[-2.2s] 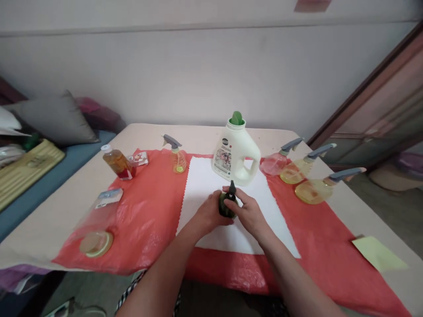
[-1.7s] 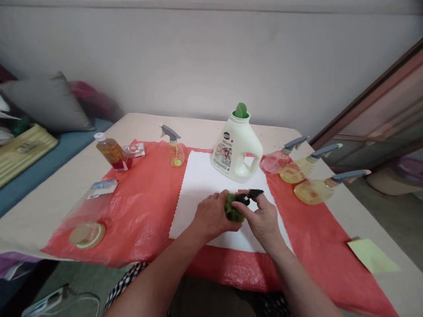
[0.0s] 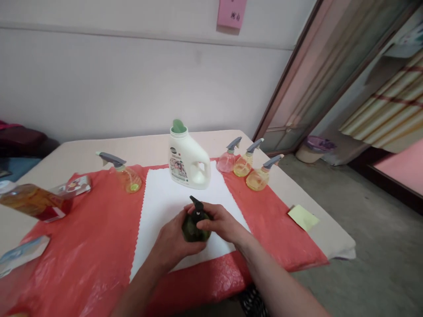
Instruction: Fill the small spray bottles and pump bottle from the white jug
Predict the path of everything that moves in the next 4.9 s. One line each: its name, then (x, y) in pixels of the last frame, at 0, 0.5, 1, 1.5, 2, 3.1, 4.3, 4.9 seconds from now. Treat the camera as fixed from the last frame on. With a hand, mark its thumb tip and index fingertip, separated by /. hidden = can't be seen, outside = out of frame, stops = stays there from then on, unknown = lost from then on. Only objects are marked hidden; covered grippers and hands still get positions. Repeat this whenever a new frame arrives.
dark green pump bottle: (196, 225) (196, 225) (196, 225) (196, 225) (197, 226) (237, 178) stops
ribbed pale yellow spray bottle: (130, 180) (130, 180) (130, 180) (130, 180) (130, 180) (130, 180) hidden (183, 223)
gray trigger spray head: (113, 160) (113, 160) (113, 160) (113, 160) (113, 160) (113, 160) hidden (155, 187)
left hand: (203, 241)/(197, 210) (203, 241)/(197, 213) (203, 240)/(197, 210) (203, 240)/(196, 208) (204, 245)/(199, 213) (188, 222)/(184, 208) unknown
right hand: (195, 228)/(189, 211) (195, 227)/(191, 211) (194, 228)/(190, 210) (196, 226)/(191, 208) (198, 233)/(188, 211) (237, 175)/(246, 166) (214, 186)/(214, 180) (185, 253)/(178, 209)

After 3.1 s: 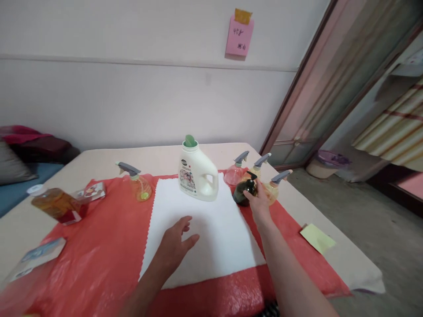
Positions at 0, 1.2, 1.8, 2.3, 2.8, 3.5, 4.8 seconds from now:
ribbed pale yellow spray bottle: (142, 188) hidden (192, 233) (183, 240) (177, 249) (180, 246) (195, 226)
gray trigger spray head: (130, 170) hidden (169, 197) (146, 223) (138, 218) (135, 218) (175, 215)
right hand: (245, 189)/(254, 179) (222, 199)/(222, 192) (196, 265)/(187, 220) (182, 271)/(181, 221) (182, 270)/(178, 236) (188, 267)/(183, 228) (191, 241)/(196, 215)

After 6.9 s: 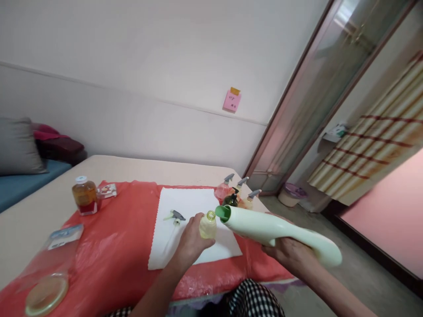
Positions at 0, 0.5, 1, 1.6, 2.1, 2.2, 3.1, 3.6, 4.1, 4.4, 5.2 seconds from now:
ribbed pale yellow spray bottle: (208, 226) (200, 242) (197, 241) stops
white jug with green spout: (278, 232) (278, 241) (271, 231) (271, 225) (271, 225) (272, 224) (272, 223) (271, 222) (271, 221) (271, 220) (269, 214)
left hand: (210, 241)/(206, 218) (197, 257)/(196, 230) (194, 257)/(193, 230) stops
right hand: (267, 240)/(264, 215) (265, 239)/(259, 221) (258, 231)/(250, 214) (258, 226)/(249, 210) (258, 225)/(249, 210) (258, 225)/(248, 209) (258, 224)/(249, 209) (259, 223)/(249, 208) (258, 221)/(248, 207) (258, 220)/(247, 206) (258, 217)/(242, 203)

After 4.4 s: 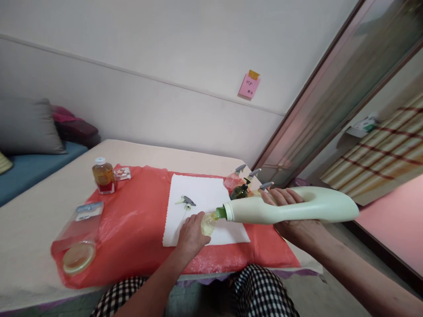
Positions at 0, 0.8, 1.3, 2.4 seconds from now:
white jug with green spout: (291, 208) (290, 202) (288, 200) (287, 197)
right hand: (274, 208)/(263, 194) (274, 205)/(258, 190) stops

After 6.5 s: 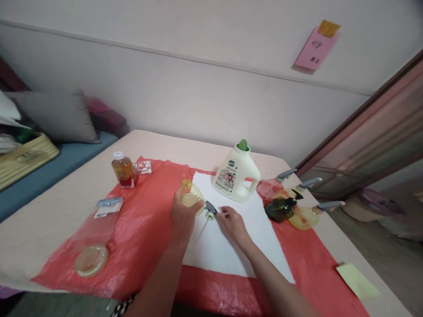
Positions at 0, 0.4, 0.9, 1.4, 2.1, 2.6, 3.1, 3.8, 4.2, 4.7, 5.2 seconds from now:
ribbed pale yellow spray bottle: (192, 197) (194, 197) (221, 216) (227, 225) (230, 226) (229, 227) (230, 229) (236, 235) (249, 234) (249, 228) (255, 230)
gray trigger spray head: (211, 210) (212, 210) (321, 202) (316, 203) (257, 217) (255, 212) (254, 213) (254, 211) (280, 204) (283, 204) (287, 206)
left hand: (200, 200)/(185, 189) (203, 203)/(190, 190) (223, 227)/(213, 202) (229, 237)/(221, 211) (224, 237)/(226, 212) (226, 237)/(225, 212) (227, 241)/(227, 214) (243, 250)/(228, 216) (231, 221)/(238, 232) (249, 237)/(235, 224) (256, 250)/(234, 219)
right hand: (219, 212)/(221, 210) (208, 215)/(212, 213) (304, 205)/(319, 201) (294, 209)/(318, 200) (248, 222)/(250, 212) (241, 218)/(242, 211) (245, 221)/(241, 211) (244, 213)/(240, 217) (271, 206)/(261, 211) (277, 207)/(267, 209) (278, 205)/(271, 210)

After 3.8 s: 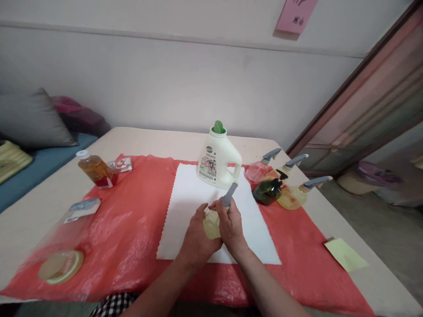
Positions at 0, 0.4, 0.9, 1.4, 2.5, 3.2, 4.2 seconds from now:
ribbed pale yellow spray bottle: (212, 224) (225, 221) (224, 215) (231, 216) (229, 220) (225, 215) (287, 206)
gray trigger spray head: (229, 196) (254, 186) (257, 186) (262, 187) (262, 185) (256, 183) (318, 195)
left hand: (221, 237)/(207, 205) (207, 210)/(218, 219) (222, 224)/(213, 212) (232, 237)/(212, 207) (215, 213)/(225, 222) (215, 214)/(212, 211) (212, 217)/(210, 216)
right hand: (218, 200)/(216, 204) (245, 190)/(236, 196) (251, 189)/(243, 192) (253, 187)/(247, 193) (254, 189)/(245, 193) (256, 190)/(242, 189) (304, 191)/(303, 193)

